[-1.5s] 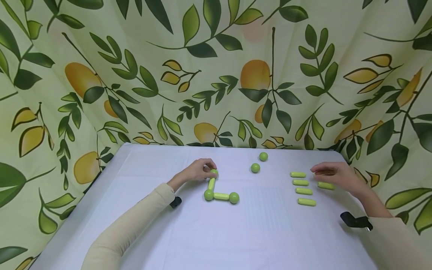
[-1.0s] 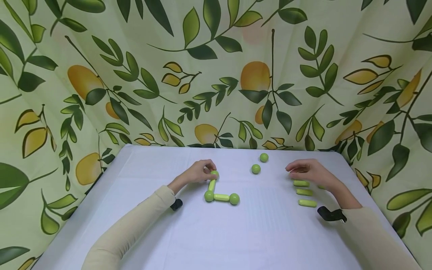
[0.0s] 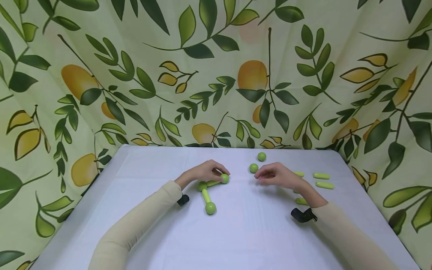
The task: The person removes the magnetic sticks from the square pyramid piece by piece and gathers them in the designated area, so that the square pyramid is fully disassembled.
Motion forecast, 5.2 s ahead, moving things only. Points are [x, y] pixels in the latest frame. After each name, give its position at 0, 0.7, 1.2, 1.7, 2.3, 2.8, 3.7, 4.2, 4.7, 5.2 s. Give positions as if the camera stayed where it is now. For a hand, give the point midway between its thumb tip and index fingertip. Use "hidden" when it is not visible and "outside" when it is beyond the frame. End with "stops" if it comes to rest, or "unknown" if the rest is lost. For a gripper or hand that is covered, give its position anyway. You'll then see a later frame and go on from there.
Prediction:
green magnetic ball: [225, 178] [224, 181] [224, 181] [223, 182] [246, 178] [268, 175] [266, 168] stops
lime green magnetic stick: [206, 196] [202, 194] stops
green magnetic ball: [211, 208] [204, 207] [199, 204] stops
left hand: [227, 179] [214, 185] [213, 184] stops
right hand: [260, 181] [242, 182] [222, 184] [220, 185] [245, 180] [267, 177] [267, 169] [265, 168] [268, 166] [267, 165]

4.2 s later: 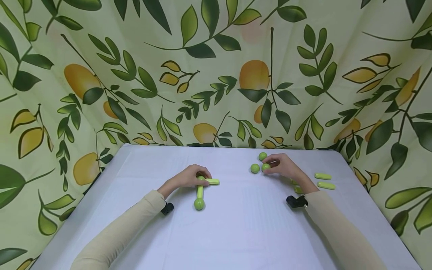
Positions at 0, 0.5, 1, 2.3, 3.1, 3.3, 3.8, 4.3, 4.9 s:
lime green magnetic stick: [213, 181] [212, 182] [212, 182] [225, 188] [226, 189] [226, 189] [227, 191] [238, 186] [262, 182]
green magnetic ball: [201, 179] [201, 179] [201, 179] [213, 186] stops
lime green magnetic stick: [200, 192] [200, 192] [200, 193] [214, 199] stops
green magnetic ball: [199, 203] [199, 204] [199, 204] [214, 212] stops
left hand: [211, 184] [212, 184] [211, 183] [219, 187] [221, 191] stops
right hand: [267, 168] [269, 166] [268, 165] [228, 190] [226, 192] [226, 192] [227, 193] [237, 188] [263, 185]

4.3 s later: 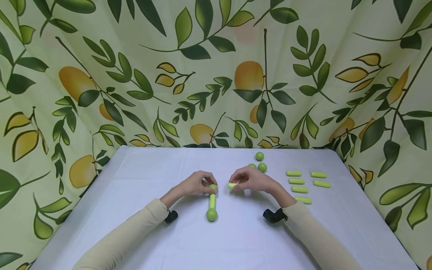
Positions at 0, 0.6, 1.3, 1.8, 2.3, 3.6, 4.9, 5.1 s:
lime green magnetic stick: [234, 185] [258, 181] [302, 184] [320, 191] [325, 193] stops
right hand: [234, 188] [260, 184] [303, 187] [322, 193] [328, 195] [308, 178] [253, 180] [248, 182]

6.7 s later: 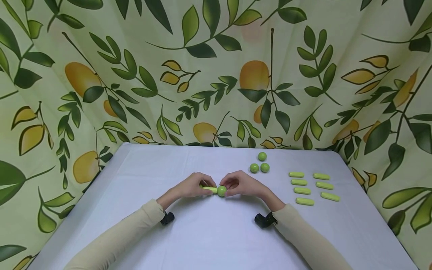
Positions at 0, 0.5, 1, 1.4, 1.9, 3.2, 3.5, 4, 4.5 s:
green magnetic ball: [221, 191] [222, 191] [223, 191] [225, 191] [238, 187] [270, 183] [265, 181] stops
right hand: [225, 192] [220, 194] [219, 196] [222, 194] [235, 190] [269, 185] [266, 182] stops

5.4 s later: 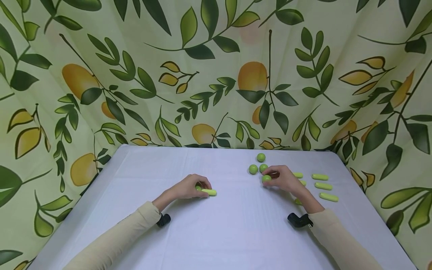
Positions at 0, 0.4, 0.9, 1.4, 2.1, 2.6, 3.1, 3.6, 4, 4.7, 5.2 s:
lime green magnetic stick: [209, 192] [209, 192] [209, 193] [209, 192] [210, 192] [209, 191] [210, 193] [220, 187] [240, 186] [273, 189] [306, 195]
left hand: [211, 196] [212, 196] [211, 196] [204, 193] stops
right hand: [265, 181] [265, 180] [267, 178] [261, 171] [219, 185] [207, 194] [209, 195] [219, 190] [240, 189] [274, 193] [306, 198]

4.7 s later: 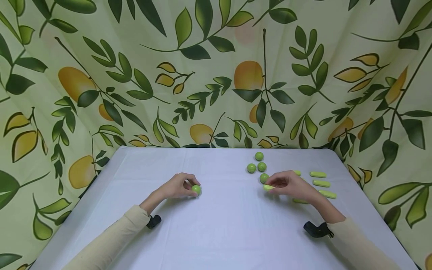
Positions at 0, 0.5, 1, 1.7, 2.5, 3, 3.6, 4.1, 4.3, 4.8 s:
lime green magnetic stick: [271, 187] [303, 192] [324, 201] [330, 205] stops
green magnetic ball: [196, 190] [196, 190] [196, 189] [196, 189] [214, 186] [239, 180] [250, 180] stops
left hand: [199, 193] [199, 194] [199, 193] [199, 193] [218, 188] [243, 182] [255, 180] stops
right hand: [271, 191] [304, 195] [326, 203] [330, 209] stops

